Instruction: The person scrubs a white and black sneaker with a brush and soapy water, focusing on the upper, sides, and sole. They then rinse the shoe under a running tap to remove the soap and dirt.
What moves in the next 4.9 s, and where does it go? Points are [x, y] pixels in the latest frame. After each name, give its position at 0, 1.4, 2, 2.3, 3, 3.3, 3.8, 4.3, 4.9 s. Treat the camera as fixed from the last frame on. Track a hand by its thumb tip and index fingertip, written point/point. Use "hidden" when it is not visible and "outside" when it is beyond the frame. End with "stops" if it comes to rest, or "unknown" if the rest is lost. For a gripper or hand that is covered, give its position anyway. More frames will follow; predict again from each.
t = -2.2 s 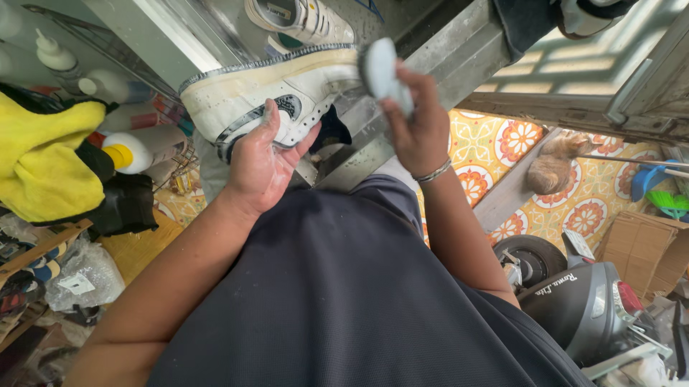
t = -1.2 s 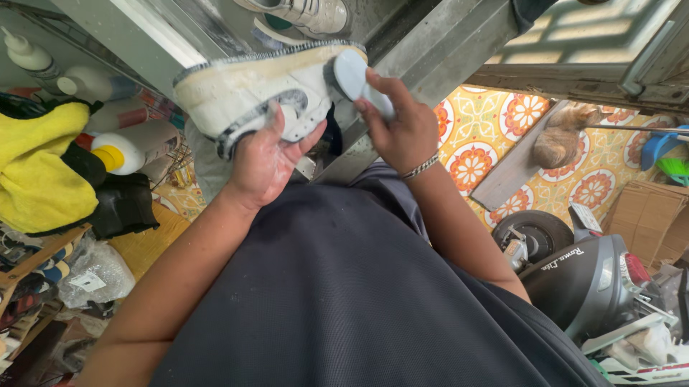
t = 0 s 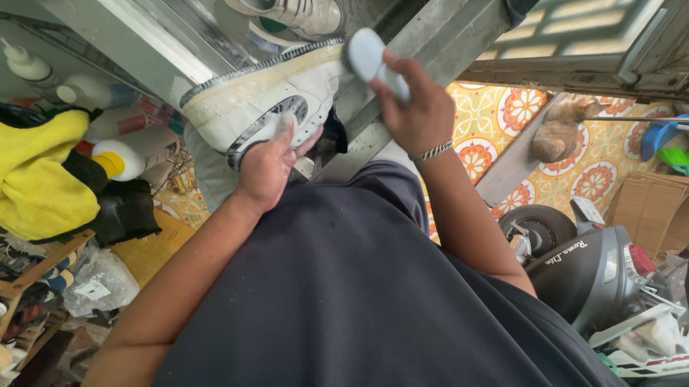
white and black sneaker: [267, 99] [241, 113] [235, 109] [257, 123] [281, 124] [282, 122] [282, 121] [280, 118] [278, 112]
pale blue scrub brush: [372, 61] hidden [328, 4] [329, 83] [376, 74] [378, 81] [354, 111] [352, 106] [352, 99]
left hand: [285, 126]/[306, 112] [185, 152]/[232, 103] [228, 138]/[244, 116] [309, 150]/[310, 128] [323, 163]/[324, 140] [322, 163]/[323, 148] [328, 164]/[325, 154] [331, 162]/[328, 160] [326, 158]/[326, 148]
right hand: [363, 91]/[376, 66] [284, 87]/[275, 60] [350, 57]/[342, 4] [346, 108]/[351, 78] [370, 102]/[383, 77] [377, 107]/[387, 81] [365, 130]/[369, 104] [369, 125]/[376, 98] [356, 120]/[368, 92]

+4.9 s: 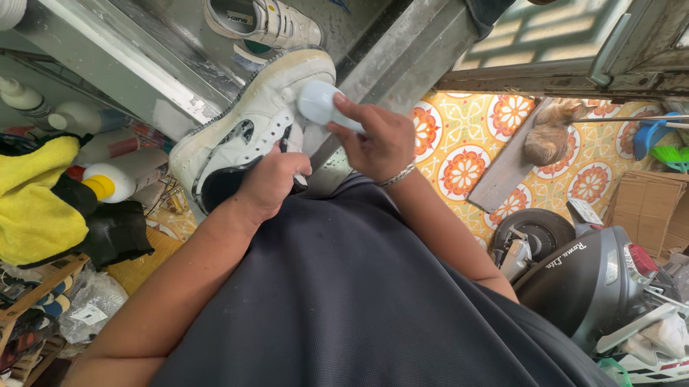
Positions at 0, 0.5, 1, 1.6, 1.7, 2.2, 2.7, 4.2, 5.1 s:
white and black sneaker: [256, 124] [252, 117] [251, 119] [252, 120] [254, 123] [248, 128] [253, 115] [261, 117] [273, 96]
pale blue scrub brush: [325, 105] [326, 106] [328, 101] [362, 102] [378, 69] [351, 53] [322, 112] [335, 129] [365, 80]
left hand: [307, 165]/[306, 155] [304, 163]/[308, 150] [306, 172]/[306, 178] [287, 168]/[296, 134] [285, 168]/[294, 133] [286, 171]/[296, 141] [266, 152]/[280, 109] [274, 171]/[289, 120] [253, 128]/[278, 88]
right hand: [332, 126]/[340, 98] [329, 126]/[338, 98] [334, 123]/[345, 95] [357, 119]/[371, 92] [361, 94]/[397, 56] [308, 108]/[358, 45] [331, 136]/[331, 104] [336, 145]/[346, 119] [363, 107]/[379, 79]

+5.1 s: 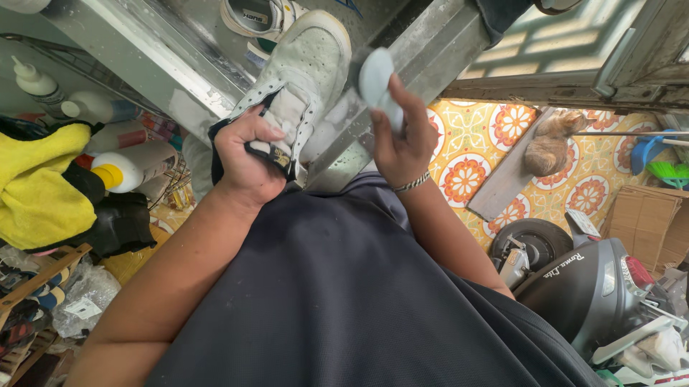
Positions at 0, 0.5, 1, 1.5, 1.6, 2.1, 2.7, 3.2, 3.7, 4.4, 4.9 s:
white and black sneaker: [289, 95] [292, 96] [296, 100] [303, 104] [302, 111] [275, 119] [271, 125] [270, 130] [228, 124] [159, 136] [193, 112]
pale blue scrub brush: [379, 84] [345, 124] [376, 73] [339, 122] [380, 89] [330, 119] [340, 112] [370, 107] [409, 67] [355, 68] [314, 70]
left hand: [268, 125]/[294, 87] [270, 123]/[302, 82] [277, 125]/[311, 92] [299, 143]/[311, 131] [305, 156]/[310, 150] [323, 171]/[322, 177] [322, 173]/[319, 181] [324, 175]/[319, 181] [277, 140]/[283, 125] [176, 177]/[202, 150] [249, 146]/[240, 107]
right hand: [375, 110]/[393, 83] [348, 137]/[361, 111] [376, 111]/[390, 84] [358, 135]/[369, 106] [376, 115]/[390, 84] [354, 141]/[363, 111] [356, 136]/[358, 107] [373, 124]/[381, 96] [404, 91]/[423, 67] [300, 85]/[300, 77] [330, 111]/[326, 66]

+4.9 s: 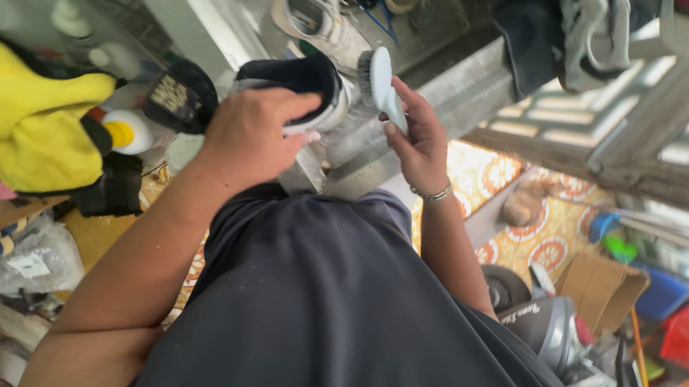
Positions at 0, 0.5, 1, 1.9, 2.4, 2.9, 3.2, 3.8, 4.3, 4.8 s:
white and black sneaker: [274, 95] [314, 120] [321, 125] [330, 112] [334, 97] [330, 98] [333, 96] [336, 101] [368, 84] [291, 33]
pale blue scrub brush: [382, 84] [396, 102] [372, 123] [366, 134] [323, 174] [381, 139] [381, 144] [372, 156] [414, 97] [355, 35]
left hand: [315, 137]/[317, 101] [354, 141]/[359, 100] [366, 145]/[379, 111] [332, 190]/[317, 127] [335, 179]/[339, 134] [352, 165]/[356, 110] [343, 164]/[362, 115] [340, 172]/[368, 118] [357, 187]/[378, 167] [231, 17]/[285, 10]
right hand: [386, 124]/[394, 83] [388, 125]/[404, 113] [377, 146]/[393, 131] [367, 158]/[379, 140] [348, 188]/[354, 165] [381, 159]/[398, 141] [383, 164]/[396, 145] [381, 168]/[396, 149] [366, 147]/[409, 90] [317, 91]/[339, 24]

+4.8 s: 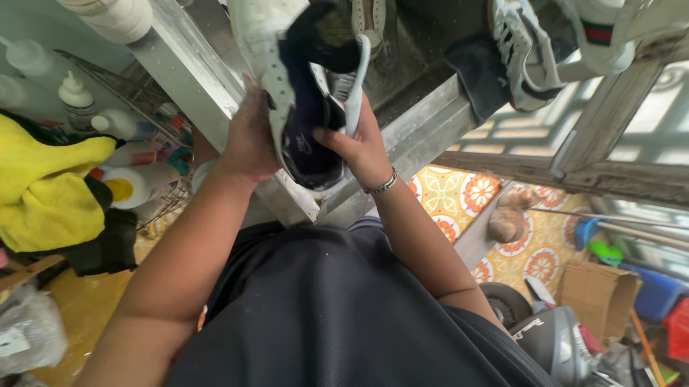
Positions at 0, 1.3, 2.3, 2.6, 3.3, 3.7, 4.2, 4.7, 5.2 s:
white and black sneaker: [299, 86] [316, 49] [375, 109] [372, 112] [379, 119] [379, 124] [377, 121] [352, 82] [355, 81]
pale blue scrub brush: [353, 84] [379, 104] [408, 123] [407, 125] [406, 129] [379, 171] [374, 147] [369, 121] hidden
left hand: [249, 77]/[293, 68] [307, 31]/[327, 35] [381, 98]/[361, 101] [376, 94]/[366, 98] [384, 115]/[380, 92] [389, 116]/[379, 86] [379, 91]/[382, 90] [342, 42]/[354, 46] [350, 56]/[362, 62]
right hand: [323, 131]/[338, 76] [392, 141]/[391, 105] [408, 139]/[412, 129] [401, 129]/[410, 116] [413, 142]/[413, 138] [395, 166]/[388, 169] [399, 137]/[413, 113] [365, 125]/[378, 109] [367, 107]/[377, 91]

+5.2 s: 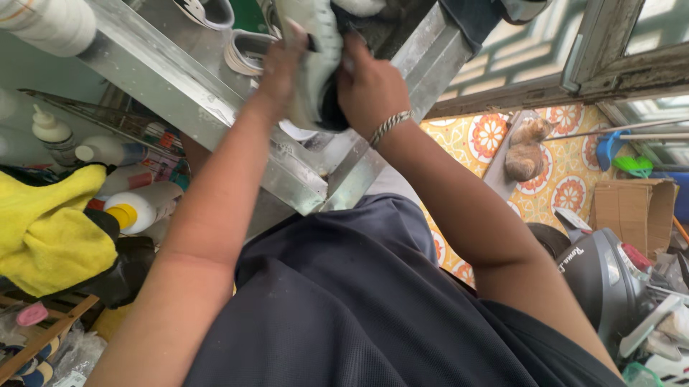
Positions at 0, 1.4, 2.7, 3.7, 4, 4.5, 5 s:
white and black sneaker: [314, 56] outside outside outside outside outside outside
pale blue scrub brush: hidden [316, 84] [293, 82] [306, 11] outside hidden hidden
left hand: [300, 29]/[317, 34] outside outside outside outside outside outside
right hand: [331, 78]/[337, 57] outside [304, 117]/[311, 117] outside [337, 9]/outside [351, 15]/outside [360, 14]/outside

